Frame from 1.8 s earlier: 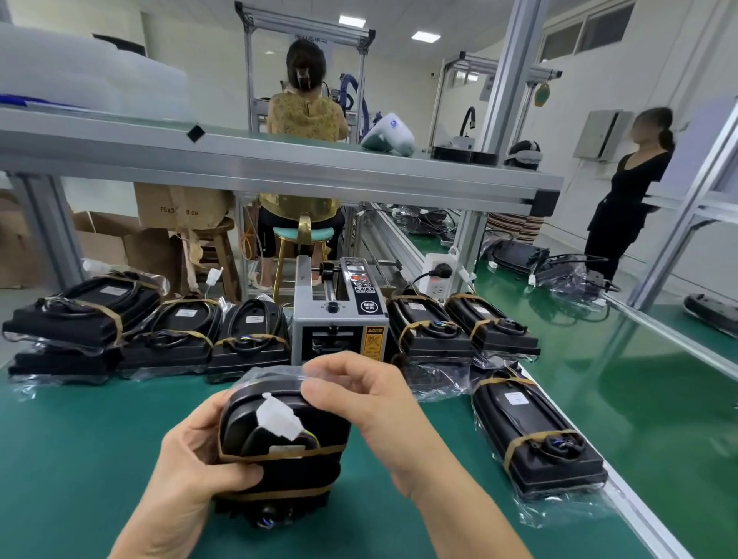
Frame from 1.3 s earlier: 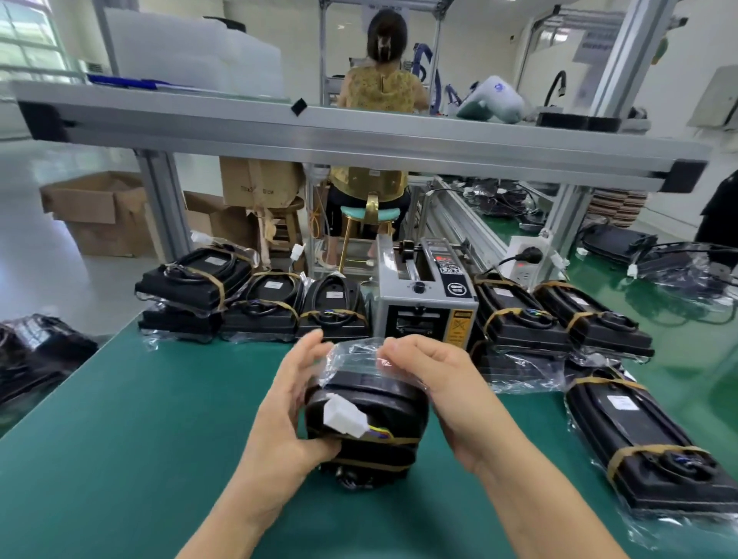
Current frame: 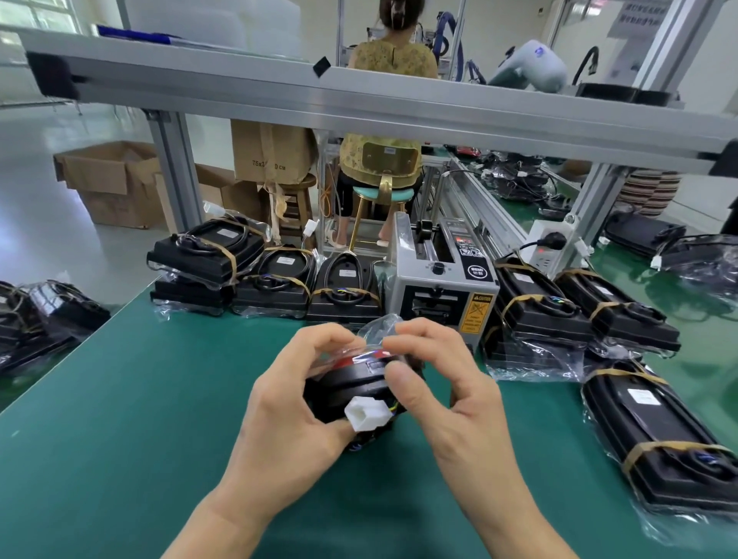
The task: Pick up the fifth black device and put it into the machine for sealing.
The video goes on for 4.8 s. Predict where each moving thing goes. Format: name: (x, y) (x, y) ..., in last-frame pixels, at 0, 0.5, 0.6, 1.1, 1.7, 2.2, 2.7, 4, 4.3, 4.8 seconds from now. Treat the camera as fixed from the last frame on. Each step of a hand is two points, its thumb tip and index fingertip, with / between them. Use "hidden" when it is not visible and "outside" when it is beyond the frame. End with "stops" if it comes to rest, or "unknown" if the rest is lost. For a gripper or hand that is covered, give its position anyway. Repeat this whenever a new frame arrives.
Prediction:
black device with rubber bands and clear film: (360, 390) (366, 399) (367, 401) (350, 398) (339, 382) (341, 386) (347, 395) (347, 416) (332, 419) (309, 428)
left hand: (385, 411)/(366, 344) (391, 429)/(373, 360) (393, 431)/(374, 364) (368, 418)/(362, 361) (362, 394)/(357, 333) (362, 400)/(357, 339) (373, 408)/(354, 341) (293, 426)/(293, 371) (325, 439)/(317, 370) (322, 455)/(306, 398)
right hand: (379, 377)/(374, 359) (406, 372)/(375, 364) (410, 373)/(379, 363) (426, 341)/(419, 348) (441, 299)/(438, 311) (384, 334)/(384, 340) (377, 363)/(375, 357) (374, 449)/(370, 371) (360, 454)/(350, 375) (305, 430)/(313, 407)

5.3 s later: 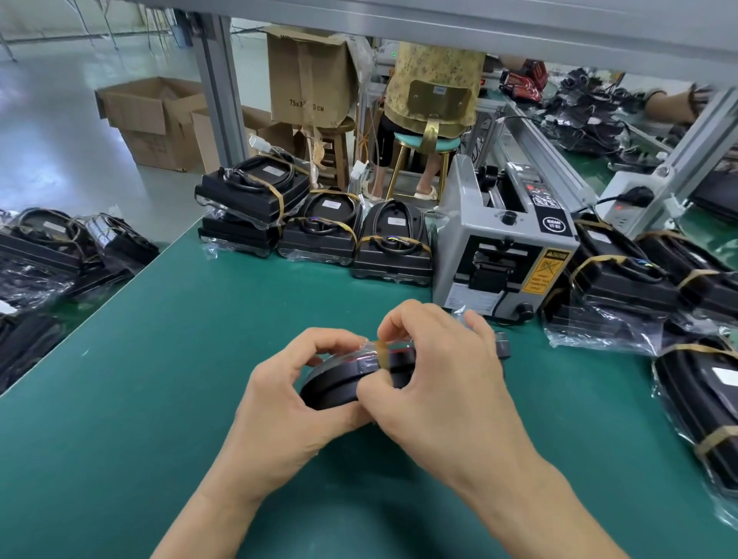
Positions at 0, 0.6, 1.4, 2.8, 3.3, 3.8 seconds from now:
black device with rubber bands and clear film: (375, 375) (378, 376) (402, 382) (398, 406) (398, 407) (385, 397)
left hand: (382, 411)/(370, 347) (380, 408)/(365, 348) (379, 421)/(371, 345) (423, 428)/(404, 367) (410, 430)/(395, 363) (350, 433)/(345, 365)
right hand: (375, 374)/(379, 349) (387, 379)/(381, 360) (506, 295)/(501, 292) (388, 395)/(399, 382) (397, 378)/(400, 368) (487, 394)/(471, 345)

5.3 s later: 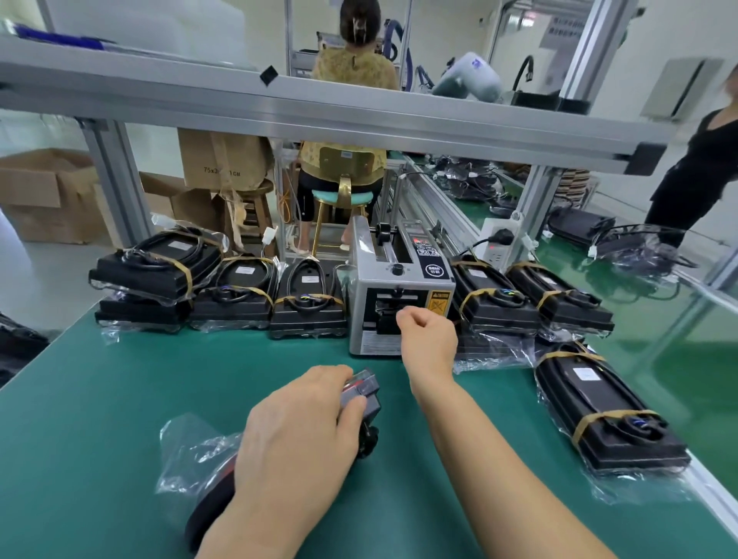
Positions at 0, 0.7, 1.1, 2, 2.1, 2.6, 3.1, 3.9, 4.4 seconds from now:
black device with rubber bands and clear film: (294, 452) (285, 445) (288, 448) (286, 447) (286, 447) (286, 447) (287, 447) (304, 446) (311, 447)
left hand: (359, 378)/(354, 352) (355, 369)/(353, 342) (356, 372)/(353, 348) (354, 373)/(350, 345) (355, 375)/(352, 351) (356, 376)/(356, 349) (360, 389)/(359, 355) (354, 372)/(355, 369) (357, 383)/(359, 382)
right hand: (406, 314)/(403, 335) (411, 314)/(404, 308) (402, 305)/(398, 308) (409, 316)/(405, 315) (405, 311)/(398, 312) (406, 303)/(404, 307) (409, 317)/(399, 324) (374, 360)/(371, 359) (356, 373)/(356, 383)

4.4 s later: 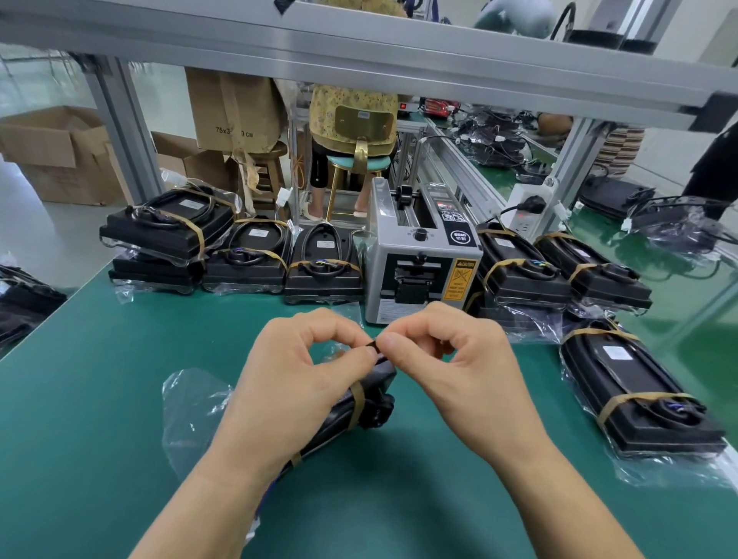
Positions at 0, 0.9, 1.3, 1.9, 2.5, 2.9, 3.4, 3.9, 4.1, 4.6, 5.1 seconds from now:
black device with rubber bands and clear film: (329, 417) (318, 420) (316, 421) (311, 421) (313, 420) (313, 422) (313, 423) (313, 422) (314, 422) (318, 421) (326, 418)
left hand: (379, 353)/(381, 353) (390, 407)/(368, 364) (387, 408)/(363, 361) (385, 403)/(361, 360) (389, 400)/(362, 358) (390, 404)/(366, 361) (388, 402)/(366, 360) (387, 404)/(363, 362) (392, 405)/(367, 364) (389, 405)/(360, 370) (408, 412)/(396, 328)
right hand: (377, 343)/(378, 354) (392, 359)/(398, 376) (386, 357)/(397, 382) (389, 354)/(396, 378) (383, 352)/(393, 376) (384, 356)/(392, 379) (384, 353)/(397, 385) (383, 354)/(393, 381) (382, 356)/(396, 379) (386, 361)/(405, 341) (399, 368)/(397, 378)

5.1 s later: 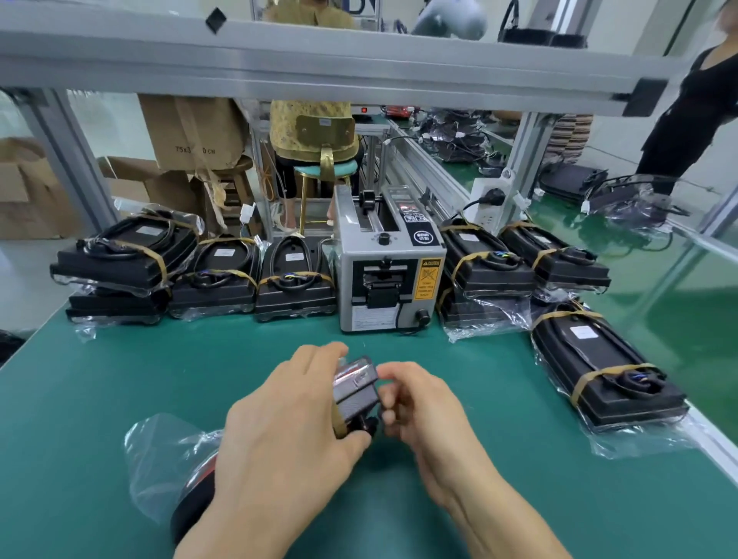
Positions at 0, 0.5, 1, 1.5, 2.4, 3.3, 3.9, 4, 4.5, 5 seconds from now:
black device with rubber bands and clear film: (300, 436) (325, 374) (296, 381) (281, 373) (280, 384) (252, 390) (285, 399) (294, 399) stops
left hand: (384, 418)/(363, 336) (319, 437)/(288, 305) (268, 405)/(232, 300) (268, 358)/(267, 317) (277, 353)/(272, 313) (171, 430)/(162, 379) (216, 428)/(243, 330) (221, 433)/(281, 323) (206, 424)/(247, 353) (239, 430)/(240, 371)
right hand: (373, 374)/(372, 385) (338, 461)/(382, 300) (295, 414)/(322, 323) (379, 310)/(377, 292) (274, 336)/(280, 330) (285, 427)/(281, 356) (317, 432)/(305, 364) (318, 433)/(306, 352) (313, 412)/(312, 354) (388, 272)/(390, 287)

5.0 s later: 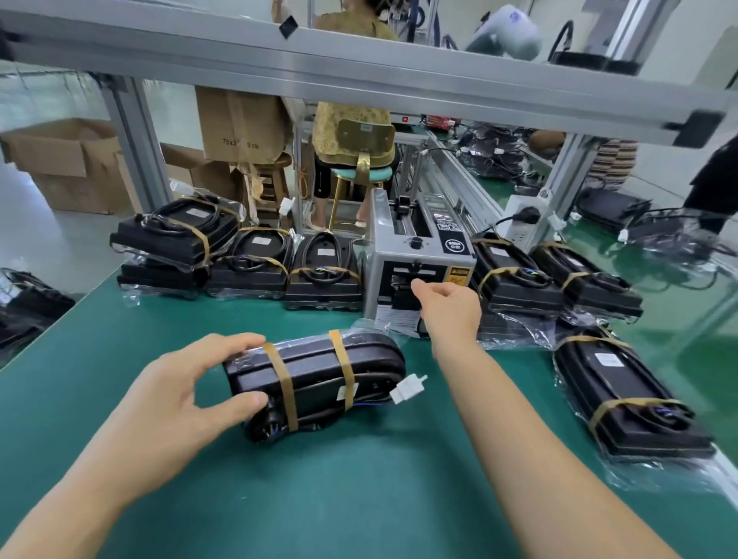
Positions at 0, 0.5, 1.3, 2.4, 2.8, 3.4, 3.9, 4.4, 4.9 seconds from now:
black device with rubber bands and clear film: (317, 380) (306, 378) (292, 388) (329, 377) stops
left hand: (264, 402)/(273, 347) (272, 405)/(263, 350) (278, 412)/(271, 358) (333, 394)/(344, 348) (344, 382)/(349, 337) (336, 394)/(345, 341) (343, 374)/(351, 324) (345, 375)/(352, 324) (331, 399)/(341, 325)
right hand: (416, 275)/(417, 290) (325, 312)/(324, 322) (266, 359)/(265, 371) (377, 335)/(366, 314) (422, 300)/(414, 311) (435, 299)/(424, 300) (390, 294)/(388, 302) (364, 335)/(364, 344) (394, 362)/(395, 350)

